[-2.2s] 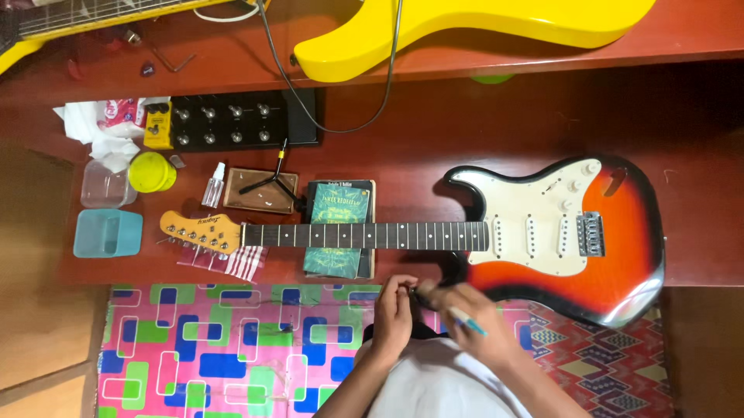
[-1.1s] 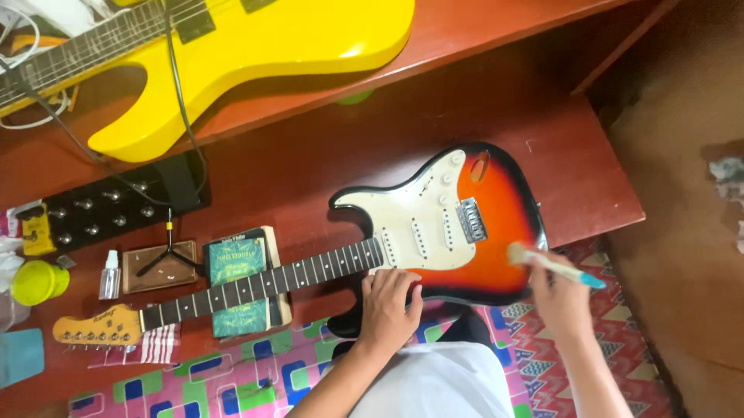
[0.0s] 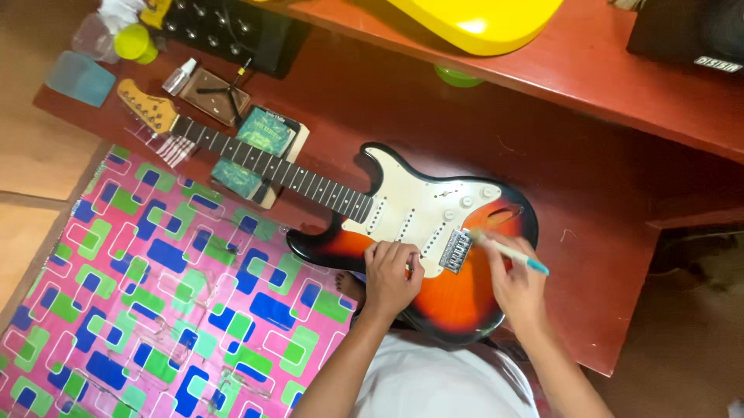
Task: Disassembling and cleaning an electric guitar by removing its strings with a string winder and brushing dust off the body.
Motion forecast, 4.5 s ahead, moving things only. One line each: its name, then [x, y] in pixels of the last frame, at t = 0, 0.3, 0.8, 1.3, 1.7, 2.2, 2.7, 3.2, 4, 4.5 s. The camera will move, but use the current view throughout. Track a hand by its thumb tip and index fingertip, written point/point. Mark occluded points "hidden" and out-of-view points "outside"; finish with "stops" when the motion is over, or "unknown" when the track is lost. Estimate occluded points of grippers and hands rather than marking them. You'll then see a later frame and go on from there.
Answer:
small white brush with teal tip: [507, 251] [484, 295] [453, 281] [418, 245] [307, 265] [322, 262] [456, 345] [459, 306] [526, 255] [502, 247]
left hand: [415, 259]/[417, 256] [415, 259]/[417, 256] [414, 257]/[416, 252] [336, 260]/[342, 243] [280, 238]/[281, 217] [284, 232]/[302, 231] [286, 231]/[296, 215] [349, 255]/[361, 244] [368, 238]/[373, 229] [369, 241]/[371, 234]
right hand: [486, 242]/[482, 236] [462, 290]/[455, 285] [442, 279]/[437, 267] [410, 248]/[410, 239] [301, 264]/[305, 264] [323, 255]/[310, 241] [460, 329]/[458, 323] [448, 285]/[445, 283] [500, 242]/[503, 244] [479, 227]/[488, 224]

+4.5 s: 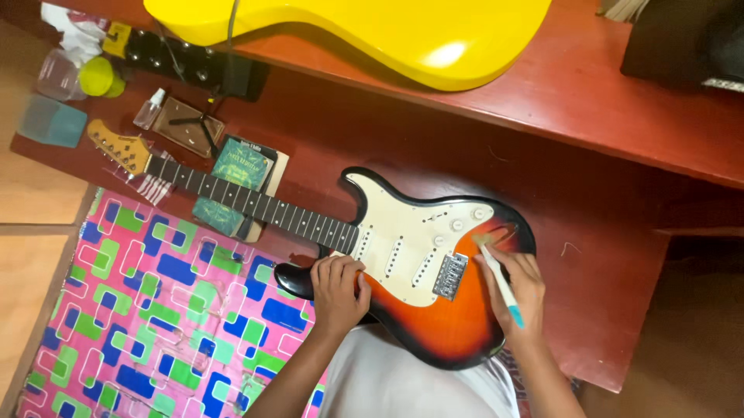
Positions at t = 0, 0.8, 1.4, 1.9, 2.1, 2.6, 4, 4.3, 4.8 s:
small white brush with teal tip: [500, 280] [471, 240] [522, 233] [453, 229] [443, 235] [361, 203] [346, 231] [366, 215] [327, 228]
left hand: [360, 276]/[363, 269] [360, 277]/[363, 269] [355, 277]/[357, 269] [351, 276]/[350, 271] [354, 265]/[346, 240] [341, 264]/[337, 245] [310, 261]/[312, 242] [314, 262]/[312, 242] [312, 261]/[308, 229]
right hand: [475, 259]/[484, 255] [470, 245]/[454, 239] [500, 220]/[490, 223] [433, 222]/[436, 221] [427, 231]/[423, 225] [344, 206]/[346, 206] [343, 240]/[334, 228] [355, 221]/[357, 219] [320, 240]/[324, 236]

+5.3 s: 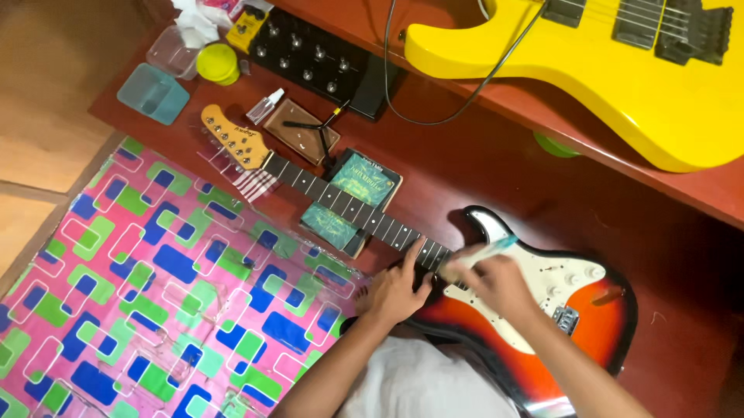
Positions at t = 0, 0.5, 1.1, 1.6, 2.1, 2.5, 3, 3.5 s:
small white brush with teal tip: [478, 255] [480, 244] [470, 244] [487, 235] [470, 229] [452, 251] [466, 219] [459, 214]
left hand: [427, 279]/[420, 237] [409, 275]/[391, 232] [414, 267]/[395, 225] [437, 275]/[429, 240] [427, 271]/[406, 225] [415, 273]/[404, 254] [399, 270]/[393, 263] [393, 256]/[395, 255]
right hand: [444, 265]/[454, 267] [458, 250]/[464, 244] [443, 252]/[450, 248] [462, 239]/[464, 239] [454, 227]/[463, 229] [419, 254]/[427, 249] [438, 227]/[448, 226] [437, 217]/[445, 213]

